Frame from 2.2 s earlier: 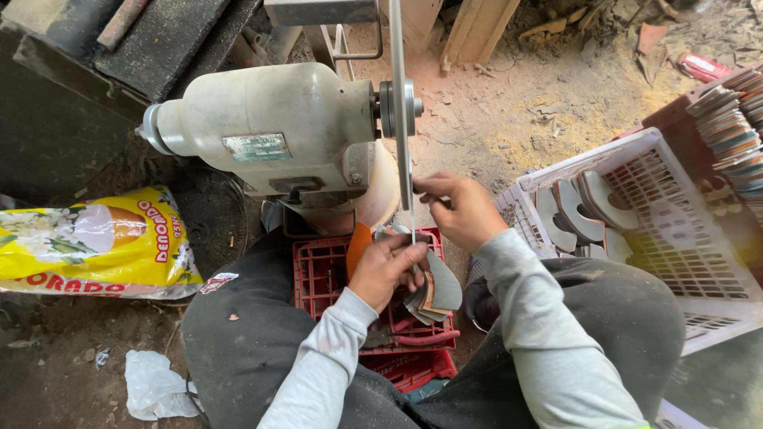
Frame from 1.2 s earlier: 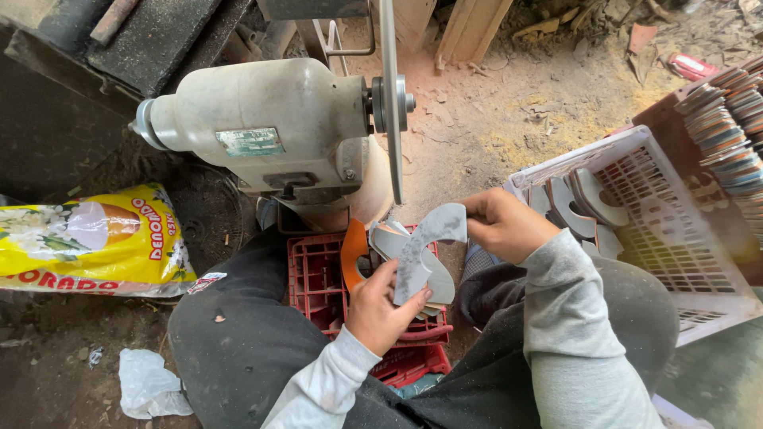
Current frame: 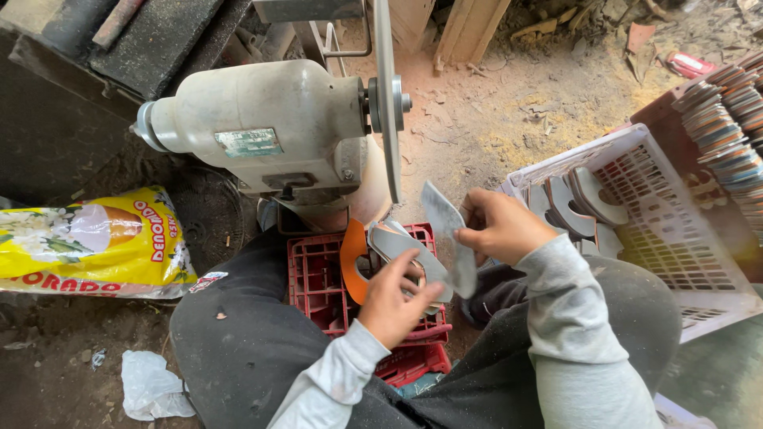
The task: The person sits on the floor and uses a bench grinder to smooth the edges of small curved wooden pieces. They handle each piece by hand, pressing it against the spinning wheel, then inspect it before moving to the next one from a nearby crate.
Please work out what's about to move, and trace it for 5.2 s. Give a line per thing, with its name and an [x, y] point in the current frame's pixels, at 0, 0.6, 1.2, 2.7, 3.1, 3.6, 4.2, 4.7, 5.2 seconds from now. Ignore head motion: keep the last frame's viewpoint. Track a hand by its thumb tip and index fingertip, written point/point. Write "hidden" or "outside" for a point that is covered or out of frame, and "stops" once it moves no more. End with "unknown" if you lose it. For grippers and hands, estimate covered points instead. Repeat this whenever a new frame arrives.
mottled gray curved piece: [448, 236] [405, 201] [429, 269] stops
orange curved piece: [349, 256] [349, 256] [349, 256] [372, 272] [433, 272] [403, 196] [419, 236] [399, 192] [404, 195]
left hand: [441, 288]/[417, 247] [415, 247]/[419, 228] [380, 272]/[370, 272] [354, 267]/[355, 246] [403, 302]/[399, 258] [412, 245]/[418, 234] [413, 284]/[405, 252] [412, 252]/[417, 233] [414, 246]/[420, 236]
right hand: [456, 235]/[464, 228] [425, 198]/[406, 175] [435, 252]/[427, 239] [414, 276]/[405, 255] [455, 236]/[447, 214] [419, 191]/[404, 166] [439, 223]/[418, 213] [422, 192]/[402, 164] [424, 194]/[406, 166]

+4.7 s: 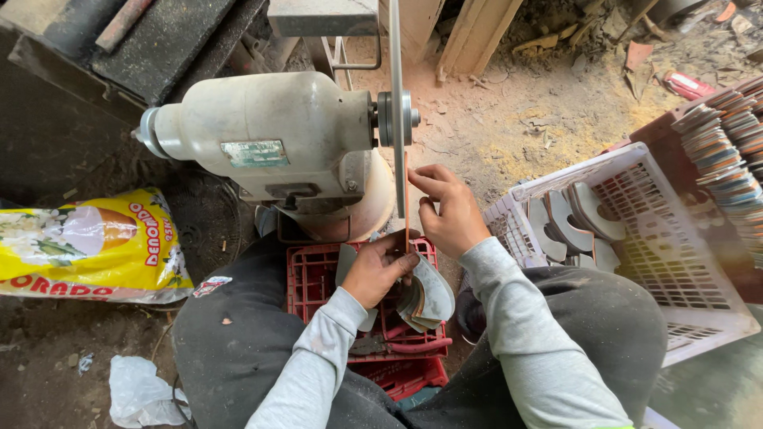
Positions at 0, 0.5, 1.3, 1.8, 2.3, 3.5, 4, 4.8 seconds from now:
orange curved piece: [407, 203] [410, 207] [418, 229] [408, 209] [426, 233] [450, 261] [412, 206] [417, 241]
left hand: [415, 261]/[420, 243] [417, 255]/[422, 246] [422, 282]/[423, 262] [414, 254]/[419, 260] [427, 284]/[425, 260] [436, 309]/[414, 248] [431, 252]/[431, 235] [435, 287]/[432, 268]
right hand: [428, 203]/[409, 175] [429, 204]/[412, 176] [441, 219]/[422, 197] [431, 208]/[410, 177] [445, 223]/[425, 204] [471, 261]/[454, 233] [432, 215]/[415, 182] [441, 243]/[421, 222]

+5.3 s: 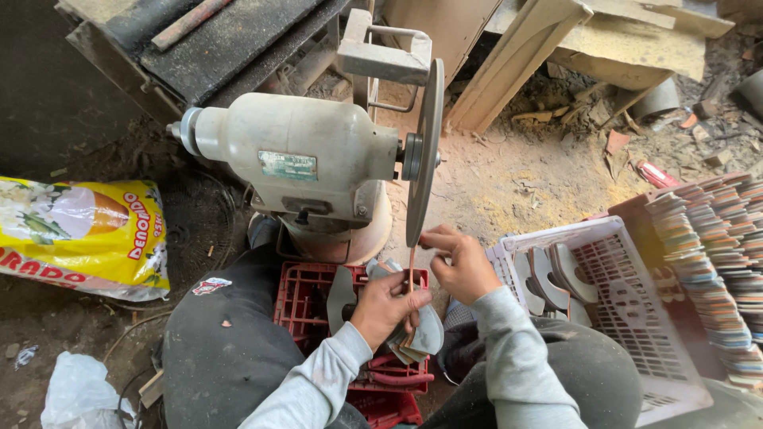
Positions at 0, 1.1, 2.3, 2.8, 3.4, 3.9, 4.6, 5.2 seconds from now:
orange curved piece: [411, 262] [417, 270] [420, 261] [411, 246] [425, 266] [413, 243] [415, 265] [414, 241]
left hand: [430, 297]/[428, 290] [436, 318]/[421, 288] [437, 315]/[419, 275] [426, 274]/[425, 268] [439, 327]/[404, 275] [425, 262]/[427, 264] [433, 322]/[400, 279] [427, 262]/[425, 269]
right hand: [438, 260]/[418, 243] [442, 269]/[424, 263] [445, 257]/[428, 251] [434, 242]/[416, 226] [449, 274]/[434, 256] [429, 228]/[418, 214] [444, 271]/[430, 263] [427, 228]/[416, 212]

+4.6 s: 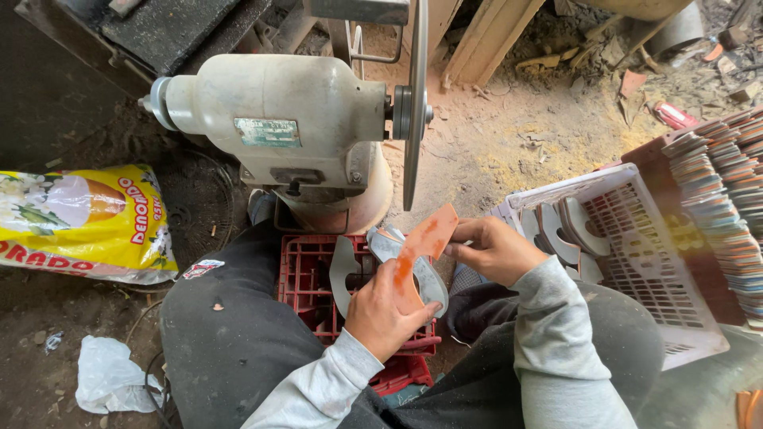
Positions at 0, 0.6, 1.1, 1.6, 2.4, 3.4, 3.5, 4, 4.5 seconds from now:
orange curved piece: [416, 248] [415, 222] [419, 247] [435, 246] [441, 231] [436, 247] [440, 244] [422, 197] [420, 227]
left hand: [437, 307]/[400, 264] [429, 244]/[427, 252] [440, 308]/[406, 266] [444, 310]/[412, 255] [447, 280]/[430, 253] [423, 294]/[409, 258] [424, 295]/[408, 260] [431, 234]/[436, 229] [432, 279]/[430, 257]
right hand: [447, 253]/[432, 246] [428, 209]/[416, 192] [448, 252]/[432, 246] [475, 236]/[451, 219] [442, 231]/[450, 227] [468, 241]/[440, 232] [474, 237]/[448, 226] [444, 191]/[426, 165] [448, 230]/[425, 197]

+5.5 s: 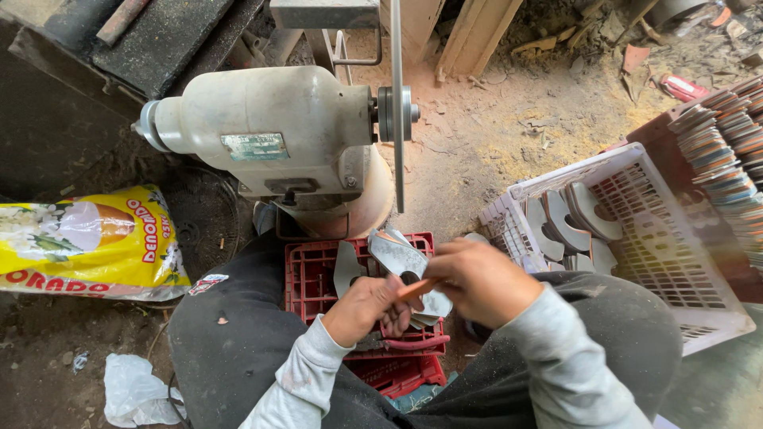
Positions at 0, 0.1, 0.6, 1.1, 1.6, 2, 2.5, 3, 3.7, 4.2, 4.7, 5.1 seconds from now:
orange curved piece: [417, 288] [462, 252] [414, 209] [409, 214] [414, 208] [408, 199] [428, 242] [410, 193] [441, 292] [429, 304] [427, 240] [410, 209]
left hand: [404, 284]/[417, 309] [406, 278]/[417, 280] [426, 258]/[429, 241] [421, 266]/[424, 252] [423, 262]/[423, 240] [420, 247]/[424, 238] [421, 298]/[411, 262] [422, 237]/[426, 236] [477, 365]/[453, 330] [419, 339]/[406, 287] [425, 293]/[407, 260] [417, 245]/[427, 245]
right hand: [438, 293]/[431, 282] [462, 258]/[461, 242] [430, 201]/[416, 180] [438, 211]/[413, 185] [437, 206]/[420, 192] [430, 196]/[411, 176] [454, 237]/[435, 227] [428, 196]/[410, 165] [451, 313]/[428, 267] [447, 295]/[439, 283] [467, 208]/[450, 211] [430, 205]/[411, 185]

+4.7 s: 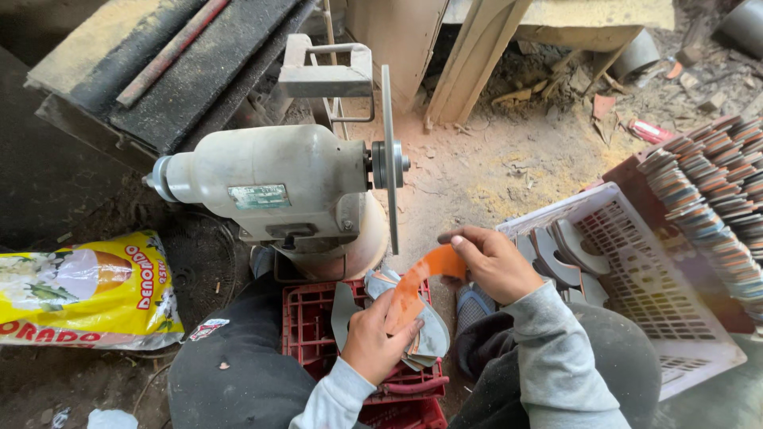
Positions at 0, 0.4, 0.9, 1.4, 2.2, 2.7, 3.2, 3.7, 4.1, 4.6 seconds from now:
orange curved piece: [421, 272] [405, 243] [402, 260] [407, 256] [407, 258] [406, 277] [409, 261] [406, 274] [419, 284] [449, 271]
left hand: [419, 323]/[402, 291] [411, 277]/[421, 276] [415, 304]/[420, 301] [414, 280]/[422, 282] [415, 282]/[420, 281] [416, 315]/[419, 310] [420, 291]/[423, 288] [414, 325]/[403, 298] [398, 330]/[383, 291] [427, 320]/[401, 280]
right hand: [457, 241]/[442, 244] [422, 238]/[404, 220] [426, 256]/[405, 244] [422, 239]/[407, 228] [423, 244]/[407, 230] [423, 268]/[409, 262] [425, 247]/[412, 234] [437, 267]/[417, 265] [458, 263]/[435, 260] [450, 272]/[461, 265]

